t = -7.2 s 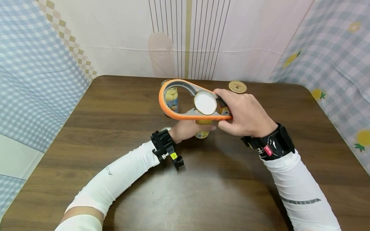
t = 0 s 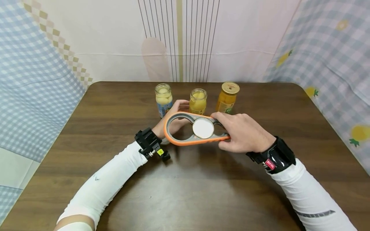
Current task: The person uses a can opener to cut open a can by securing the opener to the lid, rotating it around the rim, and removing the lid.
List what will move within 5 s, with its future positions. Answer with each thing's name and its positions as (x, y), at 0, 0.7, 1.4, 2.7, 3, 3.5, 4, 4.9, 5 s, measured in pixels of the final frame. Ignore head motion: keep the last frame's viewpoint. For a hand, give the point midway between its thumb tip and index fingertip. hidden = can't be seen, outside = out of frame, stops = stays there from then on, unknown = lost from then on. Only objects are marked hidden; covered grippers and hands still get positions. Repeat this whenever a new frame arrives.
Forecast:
orange and gray jar opener: (197, 128) (197, 131) (197, 133) (199, 139) (202, 139) (200, 138) (197, 140) stops
jar lid with white inside: (203, 128) (203, 130) (202, 133) (202, 139) (204, 138) (202, 138) (200, 139) stops
left hand: (193, 110) (181, 111) (166, 106) (147, 99) (147, 99) (147, 99) (149, 101) stops
right hand: (217, 129) (217, 132) (216, 130) (214, 138) stops

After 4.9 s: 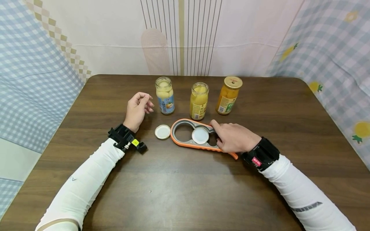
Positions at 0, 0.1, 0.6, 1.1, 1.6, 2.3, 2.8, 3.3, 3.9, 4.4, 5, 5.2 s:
orange and gray jar opener: (198, 135) (198, 135) (197, 133) (197, 133) (196, 134) (196, 134) (196, 132) (191, 128) (190, 130) (190, 132) (193, 137) (193, 137)
left hand: (151, 96) (152, 96) (153, 97) (153, 97) (153, 97) (152, 95) (165, 101) (170, 106) (183, 116) (194, 121) (209, 127) (214, 128)
right hand: (217, 134) (217, 134) (216, 132) (216, 131) (217, 129) (219, 127) (217, 129) (213, 129) (213, 133) (213, 135) (215, 129) (211, 129)

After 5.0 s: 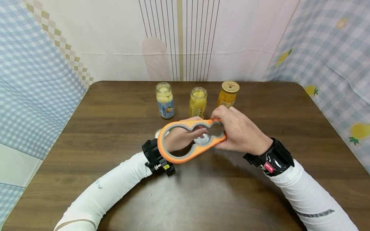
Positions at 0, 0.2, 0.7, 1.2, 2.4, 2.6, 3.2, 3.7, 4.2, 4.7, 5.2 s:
left hand: (208, 130) (212, 130) (225, 123) (220, 112) (226, 99) (229, 96) (231, 92) (234, 92) (233, 93) (233, 96) (233, 98)

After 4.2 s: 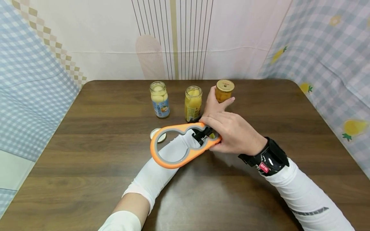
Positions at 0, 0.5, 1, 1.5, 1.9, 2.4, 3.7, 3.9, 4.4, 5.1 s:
orange and gray jar opener: (186, 144) (186, 144) (190, 138) (194, 136) (197, 137) (200, 136) (217, 114) (217, 112) (216, 115) (215, 117)
green-label jar of orange fruit: (223, 96) (223, 98) (222, 102) (221, 103) (221, 105) (220, 109) (219, 125) (219, 126) (218, 129) (218, 130)
gold metal jar lid: (225, 85) (225, 87) (224, 91) (223, 93) (223, 94) (223, 98) (222, 109) (222, 111) (221, 115) (221, 115)
left hand: (229, 92) (228, 94) (228, 97) (227, 100) (225, 104) (224, 106) (233, 109) (236, 117) (234, 120) (232, 120)
right hand: (205, 133) (204, 133) (215, 129) (219, 122) (218, 122) (222, 119) (240, 105) (240, 105) (238, 108) (236, 110)

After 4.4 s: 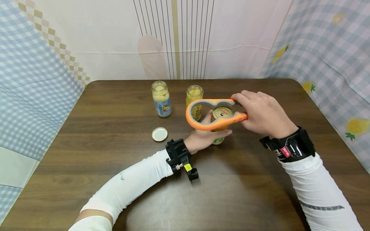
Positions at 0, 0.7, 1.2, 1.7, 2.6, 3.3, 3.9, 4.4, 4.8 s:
right hand: (239, 107) (237, 109) (239, 113) (240, 117) (238, 118) (237, 117) (236, 116) (237, 112) (237, 111)

